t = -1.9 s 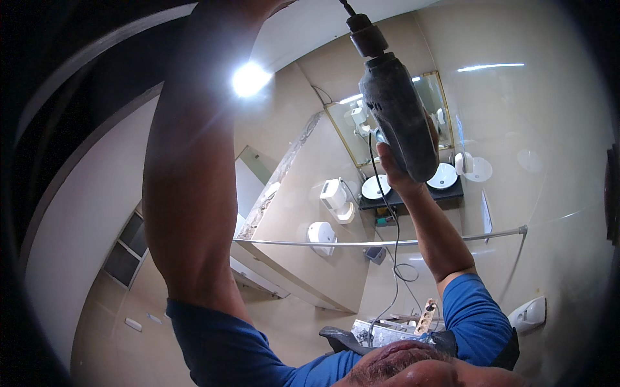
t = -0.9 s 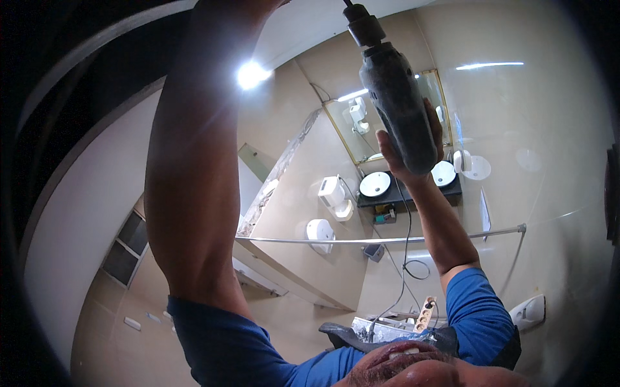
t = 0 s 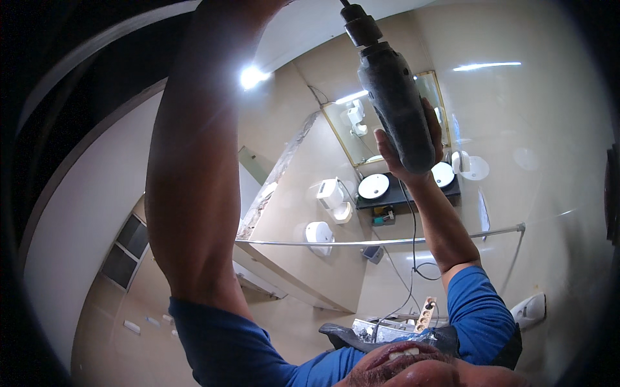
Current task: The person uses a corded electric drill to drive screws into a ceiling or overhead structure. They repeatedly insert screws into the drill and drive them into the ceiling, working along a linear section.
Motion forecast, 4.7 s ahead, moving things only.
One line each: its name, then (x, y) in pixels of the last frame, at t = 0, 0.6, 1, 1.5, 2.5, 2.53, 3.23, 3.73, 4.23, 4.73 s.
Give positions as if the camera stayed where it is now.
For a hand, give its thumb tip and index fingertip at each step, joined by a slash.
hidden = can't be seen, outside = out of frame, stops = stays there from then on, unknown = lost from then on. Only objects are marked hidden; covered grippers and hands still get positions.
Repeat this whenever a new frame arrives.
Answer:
teal corded electric drill: (395, 103) (395, 101) (399, 100) (447, 184) (493, 232) (492, 232) (489, 224) (424, 238) (380, 233) (360, 186)
small black screw: hidden hidden hidden hidden hidden hidden hidden (305, 234) (278, 181) (273, 79)
left hand: outside outside outside (369, 136)/(374, 109) (362, 347)/(357, 347) (363, 347)/(358, 349) (358, 341)/(357, 345) (304, 243)/(310, 237) (272, 188)/(285, 183) (268, 94)/(286, 88)
right hand: (374, 133)/(423, 100) (377, 132)/(426, 98) (378, 135)/(427, 102) (433, 218)/(458, 188) (518, 269)/(477, 230) (517, 270)/(475, 231) (508, 262)/(474, 230) (425, 279)/(429, 238) (387, 270)/(398, 221) (346, 225)/(381, 180)

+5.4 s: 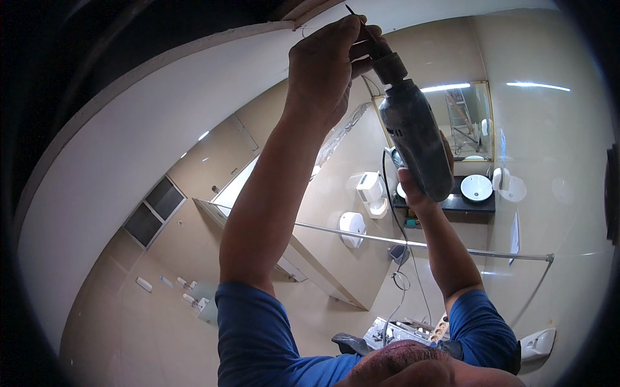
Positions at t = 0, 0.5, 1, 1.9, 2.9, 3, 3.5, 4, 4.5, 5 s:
teal corded electric drill: (415, 135) (409, 134) (401, 137) (401, 128) (404, 120) (402, 120) stops
left hand: (351, 22)/(363, 24) (336, 6)/outside (308, 9)/outside (313, 5)/outside (312, 10)/outside (312, 11)/outside (308, 7)/outside (309, 4)/outside stops
right hand: (396, 173)/(430, 134) (388, 168)/(432, 131) (377, 167)/(424, 132) (378, 158)/(429, 123) (384, 148)/(433, 114) (384, 147)/(431, 115) (389, 147)/(431, 114) stops

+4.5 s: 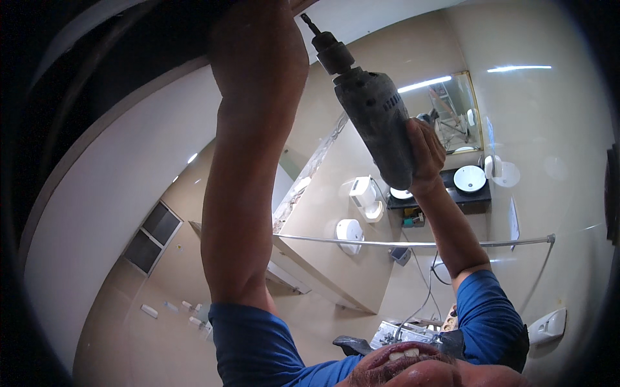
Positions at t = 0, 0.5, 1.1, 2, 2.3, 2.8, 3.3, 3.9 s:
teal corded electric drill: (376, 122) (377, 122) (415, 167) (514, 226) (509, 234) (494, 237) (481, 238) (460, 214)
small black screw: hidden hidden hidden hidden hidden hidden (375, 321) (375, 112)
left hand: (275, 19)/(266, 6) (277, 18)/(266, 7) (279, 18)/(265, 11) (377, 271)/(375, 260) (374, 338)/(378, 332) (378, 346)/(382, 341) (377, 326)/(382, 323) (358, 116)/(386, 108)
right hand: (375, 152)/(406, 115) (374, 153)/(404, 114) (407, 192)/(442, 161) (493, 270)/(506, 218) (500, 276)/(506, 224) (490, 272)/(494, 229) (478, 274)/(478, 240) (450, 269)/(469, 209)

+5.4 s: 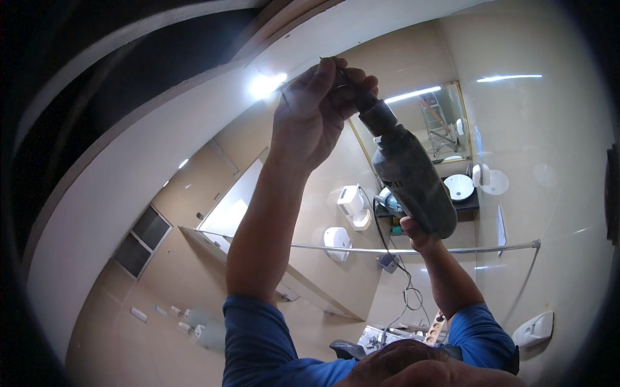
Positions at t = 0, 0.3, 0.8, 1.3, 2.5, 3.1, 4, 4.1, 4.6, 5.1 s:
teal corded electric drill: (412, 177) (407, 174) (395, 148) (391, 143) (382, 136) (382, 133) (380, 127) (381, 126) (384, 126) (388, 128)
small black screw: (323, 60) (333, 46) (323, 29) (322, 27) (322, 23) (323, 22) hidden hidden hidden hidden
left hand: (317, 64)/(341, 66) (334, 52)/(355, 55) (324, 37)/(342, 35) (314, 45)/(294, 48) outside/(259, 23) outside/(272, 36) outside/(276, 22) outside/(268, 9) outside/(271, 33) outside/(262, 34)
right hand: (397, 223)/(420, 175) (384, 209)/(428, 168) (375, 187)/(417, 144) (370, 179)/(414, 137) (361, 167)/(405, 129) (362, 163)/(406, 125) (367, 154)/(406, 117) (370, 152)/(410, 115) (377, 150)/(412, 116) (377, 152)/(414, 121)

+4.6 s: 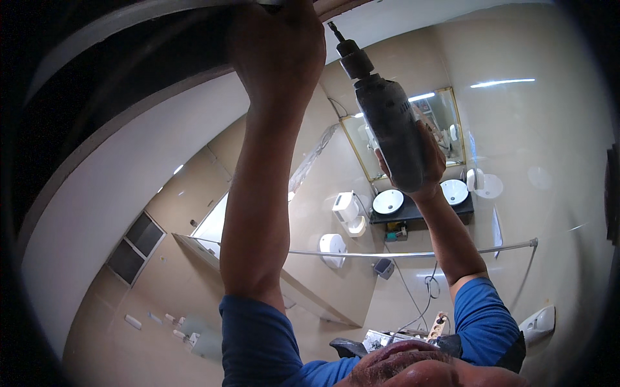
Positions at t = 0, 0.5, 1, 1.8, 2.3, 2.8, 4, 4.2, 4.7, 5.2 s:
teal corded electric drill: (389, 130) (392, 131) (441, 193) (466, 224) (481, 245) (478, 246) (473, 249) (471, 244) (468, 235) (471, 235)
left hand: outside/(284, 33) outside/(274, 34) (342, 30)/outside (322, 52)/(233, 20) (310, 24)/outside outside (225, 3)/outside outside (253, 7)/outside outside
right hand: (381, 153)/(416, 120) (382, 155)/(418, 124) (423, 223)/(461, 195) unknown

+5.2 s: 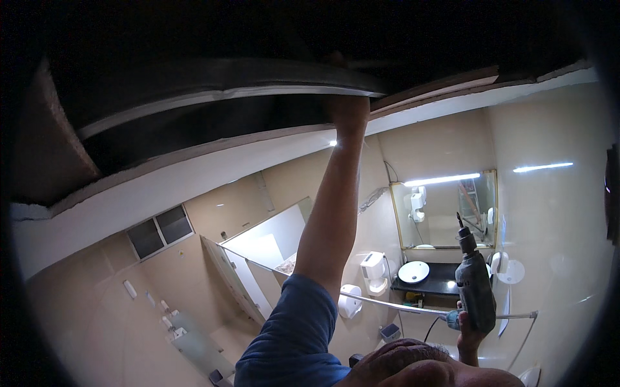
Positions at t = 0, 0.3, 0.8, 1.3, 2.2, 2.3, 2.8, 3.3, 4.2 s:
teal corded electric drill: (475, 287) (475, 288) (474, 288) (473, 290) (485, 292) (487, 293) (497, 299) (515, 313) (534, 318)
right hand: (461, 316)/(481, 293) (462, 315)/(480, 293) (460, 317)/(480, 293) (460, 318)/(479, 296) (469, 321)/(486, 300) (469, 320)/(485, 299) (475, 327)/(494, 307) (493, 349)/(513, 319) (549, 346)/(534, 303)

